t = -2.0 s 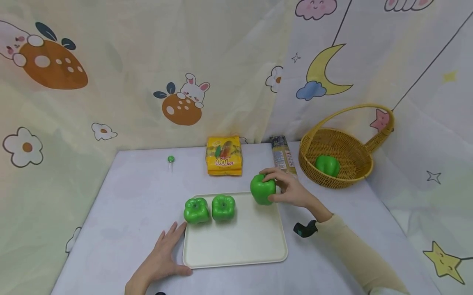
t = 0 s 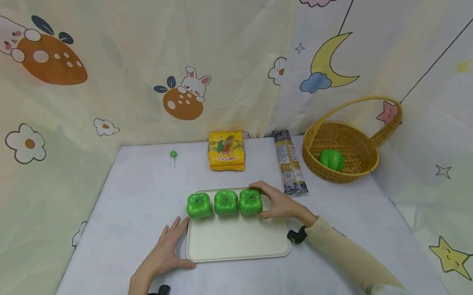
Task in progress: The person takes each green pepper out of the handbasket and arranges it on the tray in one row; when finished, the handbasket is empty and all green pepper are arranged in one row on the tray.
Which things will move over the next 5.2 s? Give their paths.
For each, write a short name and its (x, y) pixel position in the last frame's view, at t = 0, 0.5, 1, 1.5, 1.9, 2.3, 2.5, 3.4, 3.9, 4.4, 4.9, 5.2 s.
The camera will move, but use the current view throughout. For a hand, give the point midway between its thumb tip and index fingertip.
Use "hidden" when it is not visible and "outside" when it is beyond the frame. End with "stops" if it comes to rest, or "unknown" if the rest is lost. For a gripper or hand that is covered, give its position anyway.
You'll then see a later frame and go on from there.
green bell pepper: (332, 161) (332, 161) (332, 161) (332, 161) (332, 161) (332, 161) (332, 161) (332, 161) (332, 161) (333, 160) (339, 154) (341, 151)
right hand: (254, 203) (262, 193) (285, 176) (330, 144) (348, 137) (342, 139) (341, 140) (333, 145) (329, 150) (332, 150) (339, 141) (343, 138)

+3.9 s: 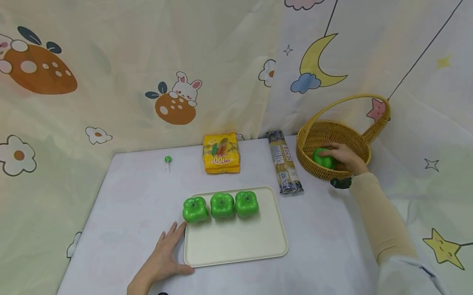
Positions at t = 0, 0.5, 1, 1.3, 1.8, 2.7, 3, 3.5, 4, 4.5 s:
green bell pepper: (324, 159) (326, 158) (330, 152) (333, 149) (335, 146) (304, 175) (292, 184) (275, 197) (272, 202) (270, 203)
right hand: (322, 149) (325, 148) (331, 140) (334, 136) (339, 135) (305, 169) (294, 181) (275, 203) (272, 209) (268, 205)

